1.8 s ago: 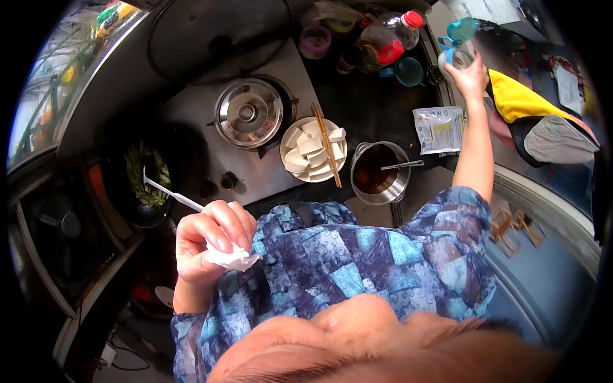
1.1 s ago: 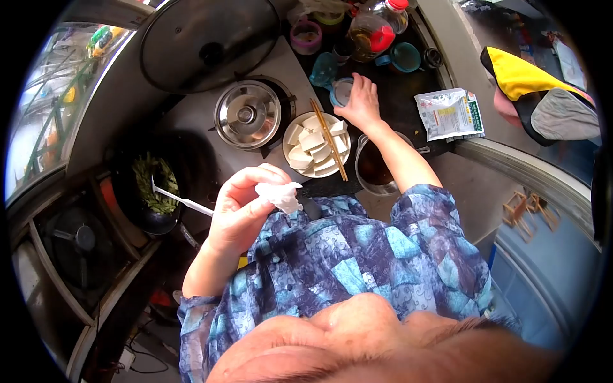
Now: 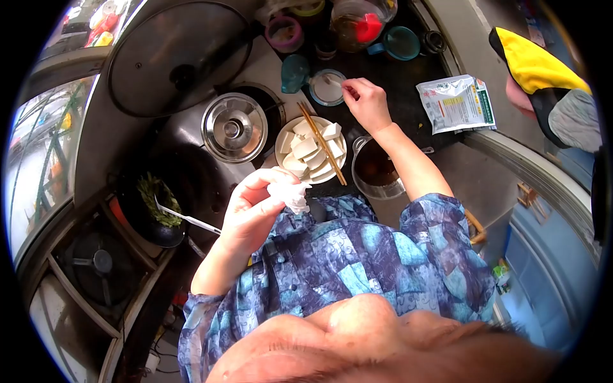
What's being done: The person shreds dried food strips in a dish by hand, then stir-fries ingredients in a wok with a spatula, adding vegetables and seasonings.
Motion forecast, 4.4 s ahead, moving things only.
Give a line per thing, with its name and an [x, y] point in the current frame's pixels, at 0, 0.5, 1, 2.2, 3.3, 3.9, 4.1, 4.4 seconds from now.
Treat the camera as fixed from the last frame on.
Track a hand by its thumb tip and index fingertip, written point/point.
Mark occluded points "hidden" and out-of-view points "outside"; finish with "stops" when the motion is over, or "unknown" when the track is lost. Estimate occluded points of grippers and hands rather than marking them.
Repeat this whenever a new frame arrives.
crumpled white tissue: [289, 194] [270, 202] [214, 240] hidden [235, 266] [238, 257] [236, 259] [236, 264]
small white seasoning spoon: [334, 83] [335, 89] [243, 124] [152, 174] [356, 66] [369, 61] stops
long metal spatula: [187, 218] [187, 218] [187, 218] [190, 251] [194, 233] [194, 219] stops
left hand: [279, 200]/[286, 179] [260, 208]/[266, 187] [208, 236]/[211, 239] [217, 276]/[223, 278] [216, 249]/[222, 242] [221, 238]/[226, 235] [221, 239]/[225, 237] [221, 243]/[224, 241]
right hand: [345, 90]/[344, 85] [349, 90]/[348, 88] [248, 131]/[248, 125] [150, 178]/[148, 177] [360, 63]/[358, 61] [311, 14]/[302, 13] [313, 13]/[310, 16] [310, 6]/[311, 6]

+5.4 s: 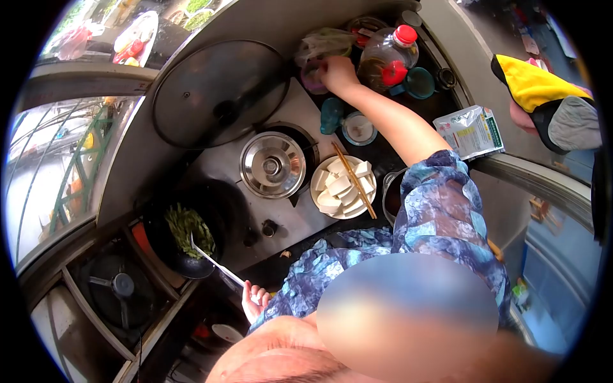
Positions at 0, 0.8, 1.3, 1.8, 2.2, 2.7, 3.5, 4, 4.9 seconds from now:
small stained yellowish spoon: [318, 70] [238, 136] [200, 181] [312, 69] hidden hidden hidden hidden hidden
long metal spatula: [218, 265] [210, 268] [220, 257] [212, 257] [222, 266] [209, 241] [201, 263] [199, 258] [177, 248]
black wok: [187, 228] [187, 228] [187, 228] [187, 228] [187, 228] [201, 219] [202, 206] stops
sliced green vegetables: [190, 230] [190, 230] [190, 230] [190, 230] [190, 230] [190, 230] [195, 249] [193, 250] [191, 241]
left hand: [245, 282]/[249, 287] [228, 291]/[232, 282] [239, 288]/[244, 281] [231, 284]/[235, 275] [238, 282]/[242, 273] [239, 272]/[234, 265] [262, 253]/[269, 259] [263, 251]/[270, 257] [259, 257]/[267, 259]
right hand: [320, 69]/[320, 67] [245, 122]/[245, 123] [201, 175]/[202, 173] [321, 65]/[323, 64] [250, 132]/[247, 126] [232, 241]/[218, 247] [213, 263]/[205, 266] [206, 255]/[202, 261] [174, 246]/[175, 247]

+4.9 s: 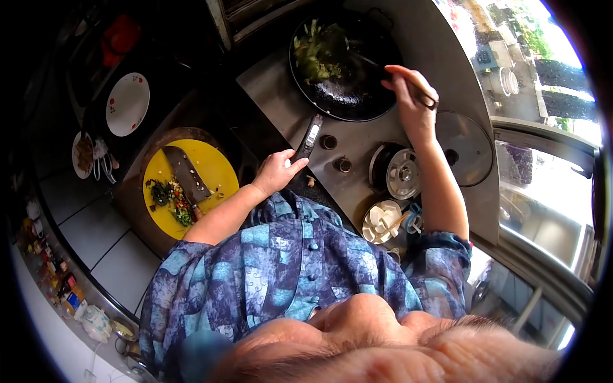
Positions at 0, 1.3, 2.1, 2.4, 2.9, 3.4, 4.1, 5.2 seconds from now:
long metal spatula: [386, 71] [405, 82] [418, 105] [400, 77] [419, 107] [420, 67] [398, 103] [379, 106]
sliced green vegetables: [323, 53] [339, 64] [345, 75] [337, 67] [341, 74] [335, 69] [324, 75] [337, 72]
right hand: [397, 75]/[389, 69] [424, 81]/[417, 77] [436, 94]/[428, 97] [425, 84]/[415, 79] [443, 100]/[433, 99] [438, 70]/[436, 65] [423, 106]/[419, 101] [386, 137]/[379, 124]

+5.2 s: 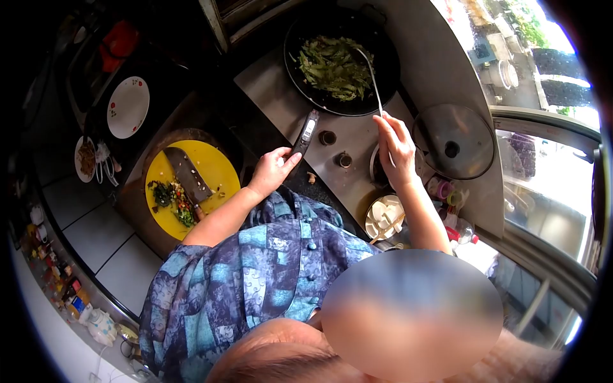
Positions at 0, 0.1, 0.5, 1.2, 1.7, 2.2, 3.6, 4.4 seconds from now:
crumpled white tissue: hidden hidden hidden hidden [180, 343] hidden [105, 231] [105, 231]
long metal spatula: [377, 99] [371, 104] [342, 113] [278, 152] stops
black wok: [342, 61] [341, 61] [337, 65] [312, 63] stops
dark sauce bottle: hidden hidden hidden [65, 254] [65, 254] [65, 254] [52, 225] [103, 192]
gold bottle cap: hidden hidden hidden hidden hidden [49, 275] [32, 237] [68, 200]
left hand: [299, 155]/[294, 154] [297, 157]/[290, 154] [284, 170]/[283, 156] [196, 214]/[202, 198] [158, 359]/[154, 361] [89, 313]/[92, 313] [62, 210]/[63, 211] [125, 195]/[124, 191]
right hand: [385, 130]/[378, 117] [374, 135]/[368, 121] [358, 145]/[347, 130] [209, 218]/[201, 214] [148, 265]/[143, 266] [103, 236]/[102, 237] [57, 226]/[54, 220] [117, 198]/[110, 195]

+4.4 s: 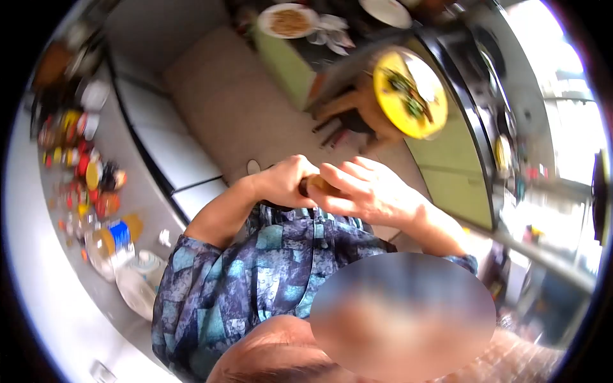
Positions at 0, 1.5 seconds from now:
dark sauce bottle: [308, 187] [514, 67]
left hand: [314, 200]/[311, 191] [499, 81]/[499, 80]
right hand: [342, 204]/[327, 196] [474, 105]/[480, 97]

